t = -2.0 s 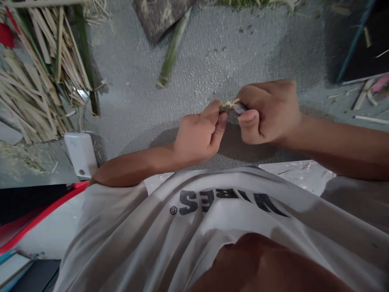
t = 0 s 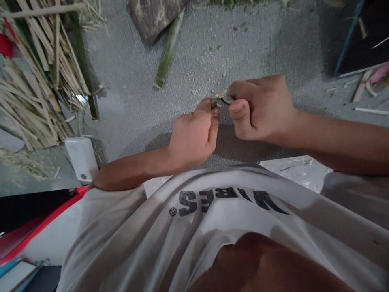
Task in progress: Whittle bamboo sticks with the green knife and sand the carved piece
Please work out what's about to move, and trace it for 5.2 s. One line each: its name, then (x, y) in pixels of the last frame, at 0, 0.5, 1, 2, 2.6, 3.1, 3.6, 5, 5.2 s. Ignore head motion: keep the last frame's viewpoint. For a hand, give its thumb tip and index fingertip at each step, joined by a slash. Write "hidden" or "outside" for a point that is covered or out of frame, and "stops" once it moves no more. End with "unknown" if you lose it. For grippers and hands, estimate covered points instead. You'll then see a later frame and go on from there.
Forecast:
green-handled knife: (227, 101) (223, 78) (275, 22) hidden hidden hidden hidden hidden (294, 23)
pale carved bamboo strip: (215, 102) (203, 82) hidden hidden hidden hidden hidden (54, 34) (63, 40)
brown sandpaper with green backing: (156, 15) (156, 15) outside hidden (111, 31) (103, 23) (98, 17) (88, 12) (96, 19)
short green bamboo piece: (169, 49) (169, 49) (169, 49) (169, 49) (158, 59) (138, 40) (143, 44) (174, 42) (191, 119)
left hand: (220, 108)/(217, 118) (217, 95)/(199, 121) (159, 45)/(142, 39) (100, 45)/(100, 51) (85, 41)/(87, 47) (82, 36)/(85, 50) (75, 41)/(83, 49) (71, 39)/(71, 53) (74, 36)/(69, 54)
right hand: (219, 104)/(226, 106) (242, 70)/(236, 79) (260, 26)/(261, 38) (234, 38)/(235, 20) (177, 46)/(169, 39) (161, 36)/(182, 45) (171, 36)/(173, 34) (195, 40)/(194, 40) (202, 110)/(197, 111)

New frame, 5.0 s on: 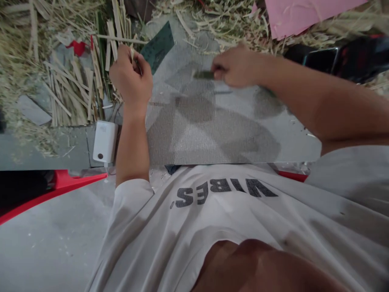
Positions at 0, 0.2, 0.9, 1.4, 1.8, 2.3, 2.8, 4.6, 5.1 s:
pale carved bamboo strip: (132, 54) (136, 58) (138, 59) (114, 60) (160, 80) (205, 100) (202, 106) hidden (234, 70)
brown sandpaper with green backing: (157, 48) (160, 52) (160, 57) (137, 35) (172, 61) (221, 97) (213, 94) (207, 103) (214, 101)
short green bamboo piece: (205, 75) (205, 123) (202, 92) (193, 83) (184, 75) stops
left hand: (138, 58)/(137, 66) (140, 57)/(138, 66) (141, 61)/(139, 66) (118, 55)/(122, 61) (170, 71)/(164, 83) (212, 106)/(209, 111) (215, 61)/(224, 85) (211, 112)/(216, 90) (211, 113)/(217, 90)
right hand: (215, 76)/(213, 76) (212, 120)/(207, 121) (209, 95)/(208, 92) unknown

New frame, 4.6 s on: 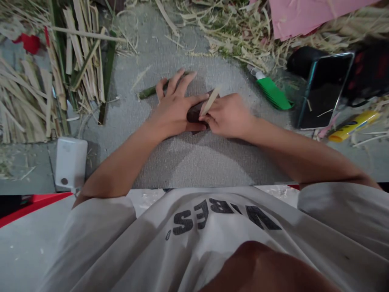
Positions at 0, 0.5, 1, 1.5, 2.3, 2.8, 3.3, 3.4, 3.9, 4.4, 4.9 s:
pale carved bamboo strip: hidden (229, 76) (224, 94) (236, 73) (220, 92) (213, 109) (218, 96) (216, 100) (216, 104) (217, 100) (252, 50)
brown sandpaper with green backing: (197, 114) (205, 111) (202, 112) (206, 111) (201, 110) (203, 111) (202, 110) (202, 110) (203, 109) (202, 110) (210, 107)
left hand: (201, 125)/(208, 99) (202, 126)/(209, 99) (206, 128)/(210, 97) (209, 127)/(208, 98) (205, 126)/(209, 97) stops

